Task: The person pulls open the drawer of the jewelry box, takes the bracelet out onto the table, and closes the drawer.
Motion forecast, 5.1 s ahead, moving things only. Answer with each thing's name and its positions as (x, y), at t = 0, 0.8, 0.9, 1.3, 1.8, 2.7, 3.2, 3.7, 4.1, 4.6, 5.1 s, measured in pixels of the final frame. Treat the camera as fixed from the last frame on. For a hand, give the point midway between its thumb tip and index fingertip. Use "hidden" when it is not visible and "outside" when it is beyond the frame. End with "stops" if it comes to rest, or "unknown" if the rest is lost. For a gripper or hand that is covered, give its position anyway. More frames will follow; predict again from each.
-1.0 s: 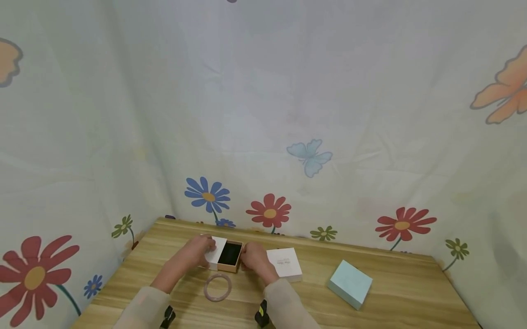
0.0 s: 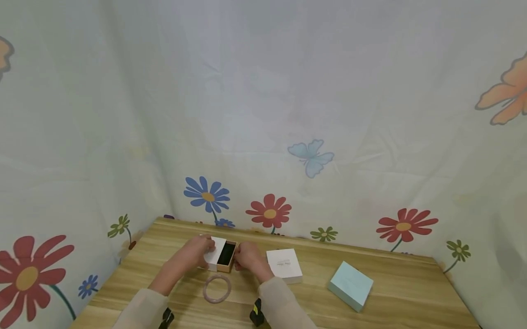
right hand: (232, 256) (226, 255) (224, 255) (220, 254) (220, 256) (254, 260) (268, 260) (272, 260) (272, 263) stops

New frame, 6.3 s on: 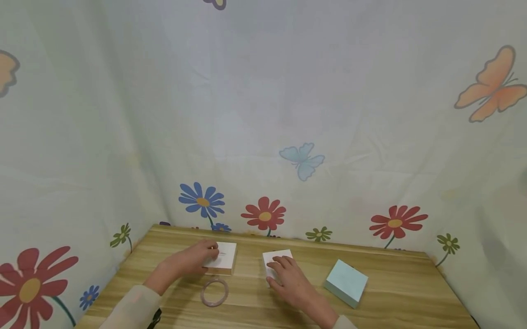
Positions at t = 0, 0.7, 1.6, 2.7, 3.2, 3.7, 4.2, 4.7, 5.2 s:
left hand: (208, 263) (211, 262) (239, 263) (270, 273) (270, 274) (268, 274) (263, 269) (272, 272) (285, 272)
right hand: (263, 268) (264, 268) (286, 262) (290, 264) (288, 265) (289, 264) stops

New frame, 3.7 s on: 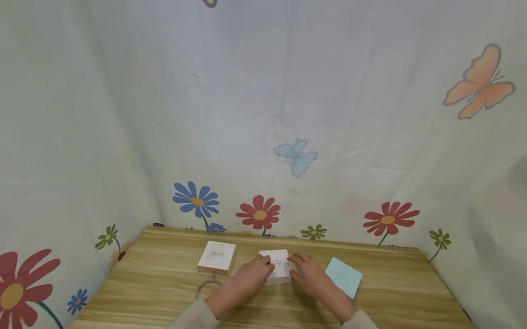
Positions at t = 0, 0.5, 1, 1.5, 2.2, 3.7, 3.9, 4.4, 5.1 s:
pinkish-white jewelry box with drawer: (275, 266) (273, 267) (273, 267) (273, 266) (267, 262) (262, 260) stops
left hand: (263, 272) (258, 268) (267, 270) (280, 271) (264, 271) (260, 266) stops
right hand: (284, 263) (286, 262) (285, 261) (286, 260) (285, 261) (283, 261) (283, 262) (276, 260) (270, 259)

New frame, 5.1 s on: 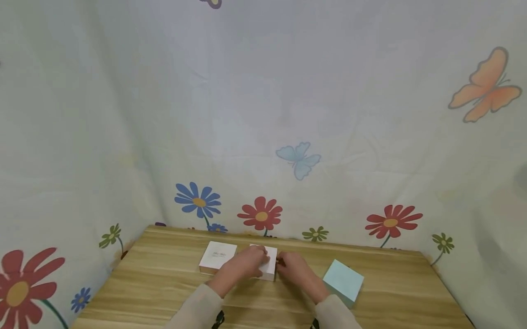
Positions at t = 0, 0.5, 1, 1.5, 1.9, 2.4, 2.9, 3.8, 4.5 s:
right hand: (271, 260) (270, 261) (270, 260) (270, 261) (272, 262) (271, 262) (273, 263) (287, 267) (290, 267)

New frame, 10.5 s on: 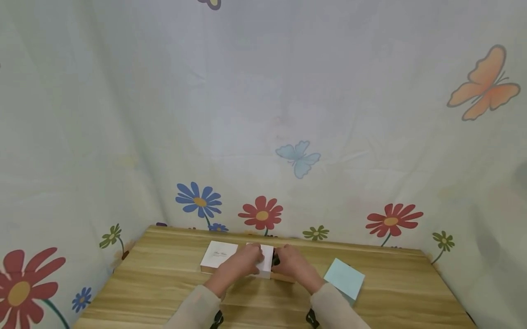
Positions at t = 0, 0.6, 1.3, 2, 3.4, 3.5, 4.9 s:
pale gray-green bangle bracelet: (282, 260) (282, 260) (284, 261) (285, 261) (285, 273) (285, 273) (285, 285)
right hand: (268, 260) (271, 260) (273, 258) (276, 258) (275, 268) (275, 270) (275, 278)

